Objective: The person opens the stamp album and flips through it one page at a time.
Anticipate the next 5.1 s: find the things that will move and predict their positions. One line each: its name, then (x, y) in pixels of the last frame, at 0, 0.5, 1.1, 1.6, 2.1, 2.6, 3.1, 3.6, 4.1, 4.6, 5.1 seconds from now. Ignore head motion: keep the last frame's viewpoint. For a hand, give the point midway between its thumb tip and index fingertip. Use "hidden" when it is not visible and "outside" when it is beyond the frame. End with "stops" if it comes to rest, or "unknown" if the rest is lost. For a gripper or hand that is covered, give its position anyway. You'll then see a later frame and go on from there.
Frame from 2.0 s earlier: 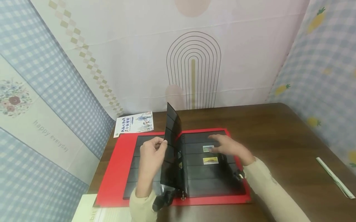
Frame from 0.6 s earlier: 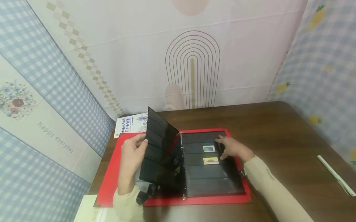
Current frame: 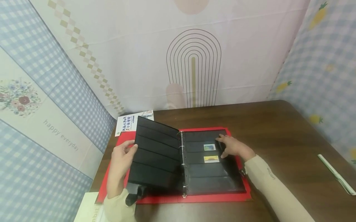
left hand: (138, 143) (133, 155) (129, 160) (130, 161) (133, 163) (136, 167) (146, 167) (164, 170) (171, 175) stops
right hand: (219, 147) (219, 147) (220, 147) (220, 148) (219, 142) stops

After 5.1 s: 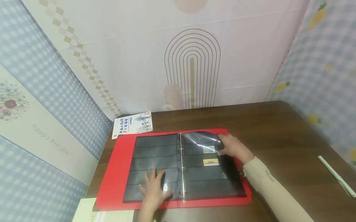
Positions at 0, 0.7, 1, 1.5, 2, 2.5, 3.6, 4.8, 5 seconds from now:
black album page with two stamps: (212, 164) (213, 163) (213, 163) (213, 163) (212, 162) (212, 160) (203, 154) (191, 159) (189, 160)
right hand: (219, 144) (219, 141) (222, 139) (227, 139) (229, 146) (229, 142) (213, 131) (189, 129) (185, 129)

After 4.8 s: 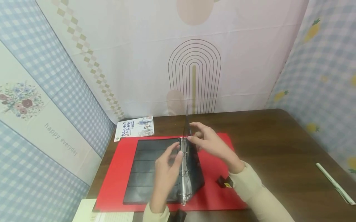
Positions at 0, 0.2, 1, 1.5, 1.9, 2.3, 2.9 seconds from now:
black album page with two stamps: (191, 160) (189, 161) (180, 153) (176, 154) (175, 154) (173, 154) (166, 156)
left hand: (183, 147) (187, 143) (180, 147) (175, 147) (172, 147) (169, 146) (160, 142)
right hand: (190, 131) (186, 131) (189, 134) (205, 146) (213, 150) stops

